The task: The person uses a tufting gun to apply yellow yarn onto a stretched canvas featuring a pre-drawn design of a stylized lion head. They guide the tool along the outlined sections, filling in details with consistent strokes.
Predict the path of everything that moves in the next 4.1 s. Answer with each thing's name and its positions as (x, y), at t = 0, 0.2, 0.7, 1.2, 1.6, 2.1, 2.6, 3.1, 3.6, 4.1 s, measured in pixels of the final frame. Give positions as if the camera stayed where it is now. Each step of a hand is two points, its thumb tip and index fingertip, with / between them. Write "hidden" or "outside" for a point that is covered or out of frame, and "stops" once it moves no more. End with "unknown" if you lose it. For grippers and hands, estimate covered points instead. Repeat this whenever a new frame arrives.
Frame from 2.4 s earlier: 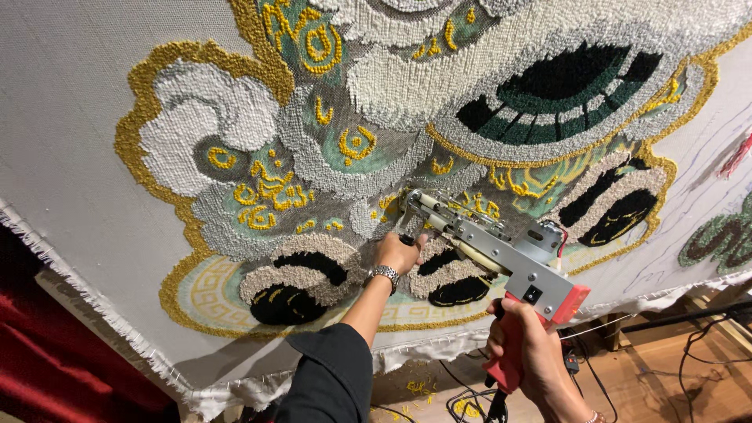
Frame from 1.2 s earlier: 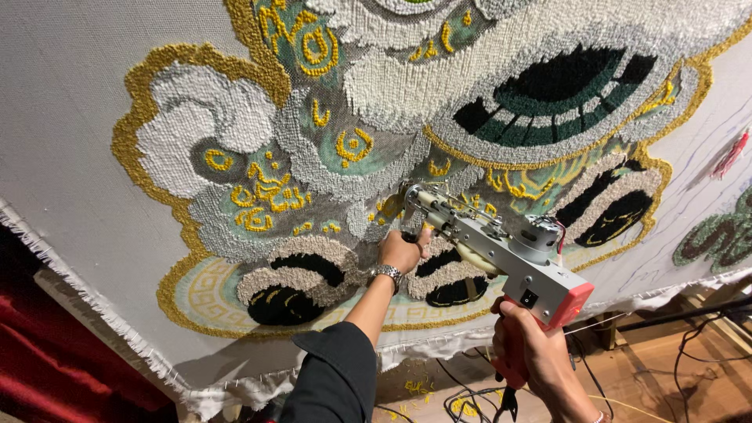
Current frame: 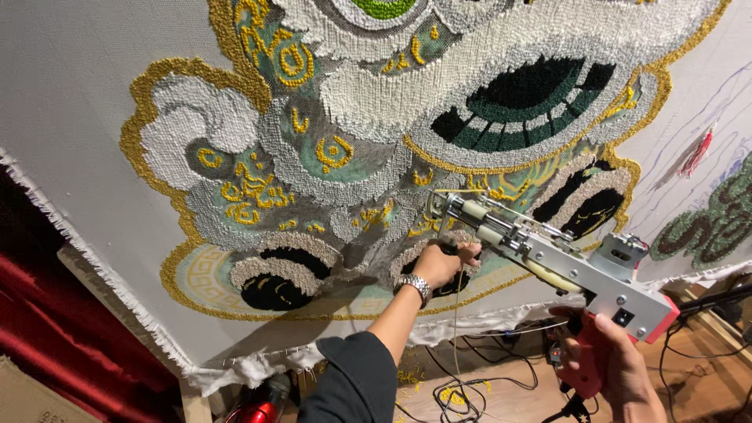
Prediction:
silver and red tufting gun: (562, 266) (561, 273) (553, 296) (554, 292) (554, 288) (559, 281) (545, 279) (500, 271) (469, 270) (447, 269)
yellow yarn strand: (456, 317) (454, 334) (456, 344) (463, 341) (465, 337) (471, 326) (460, 325) (429, 328) (405, 331) (381, 341)
left hand: (476, 249)/(471, 265) (467, 273)/(476, 273) (471, 295)/(471, 299) (473, 290)/(477, 292) (485, 282)/(476, 297) (483, 276)/(475, 287) (467, 275)/(462, 281) (428, 275)/(427, 280) (399, 276)/(399, 281) (377, 279)/(381, 284)
right hand: (598, 316)/(559, 312) (600, 313)/(582, 315) (597, 337)/(580, 345) (595, 330)/(581, 337) (592, 322)/(582, 327) (593, 318)/(583, 324) (580, 318)/(563, 327) (536, 309)/(522, 316) (503, 304)/(485, 318) (509, 304)/(475, 316)

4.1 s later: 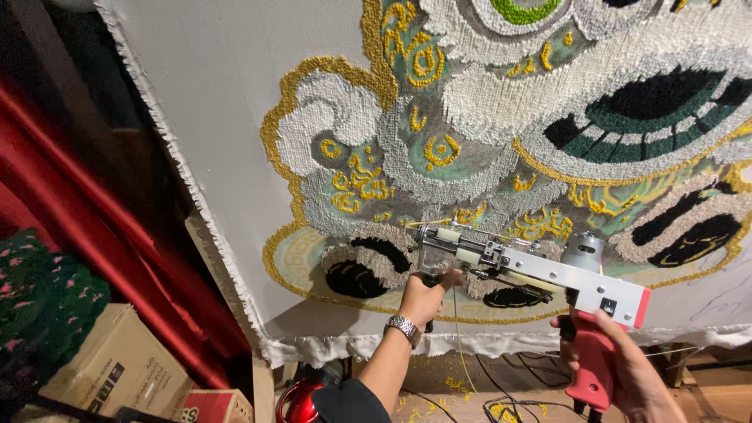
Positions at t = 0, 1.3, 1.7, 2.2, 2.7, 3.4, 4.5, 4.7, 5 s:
silver and red tufting gun: (535, 270) (354, 246) (342, 259) (391, 259) (468, 266) (475, 263) (472, 271) (473, 269) (468, 260)
yellow yarn strand: (458, 335) (628, 32) (296, 330) (356, 340) (398, 331) (391, 331) (374, 327) (377, 329) (371, 325)
left hand: (457, 273)/(459, 279) (294, 269)/(304, 275) (280, 277)/(291, 284) (325, 271)/(334, 273) (386, 278)/(391, 278) (393, 261)/(394, 257) (397, 262)/(391, 267) (395, 261)/(390, 265) (389, 254)/(389, 254)
right hand: (607, 312)/(561, 321) outside (570, 221)/(559, 240) (533, 296)/(529, 265) (506, 306)/(482, 321) (490, 313)/(477, 324) (488, 318)/(470, 328) (485, 318)/(471, 329) (476, 309)/(463, 320)

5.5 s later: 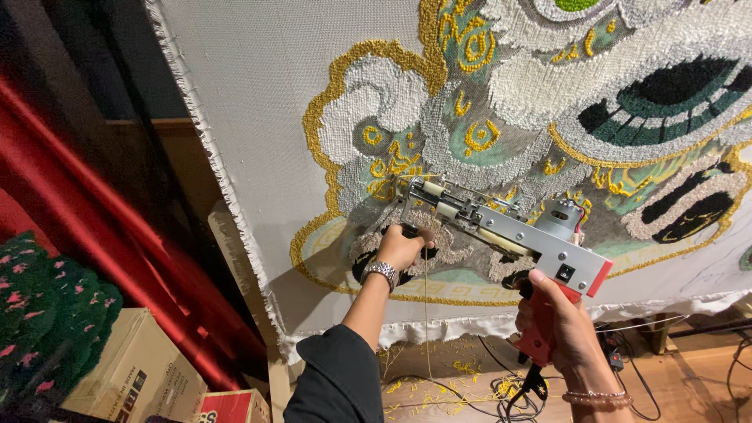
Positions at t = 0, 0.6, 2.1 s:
silver and red tufting gun: (515, 234) (506, 225) (476, 210)
left hand: (423, 239)/(429, 237) (430, 227)/(424, 235) (415, 202)/(395, 221)
right hand: (536, 275)/(519, 289) (524, 264)/(517, 277) (494, 253)/(519, 246)

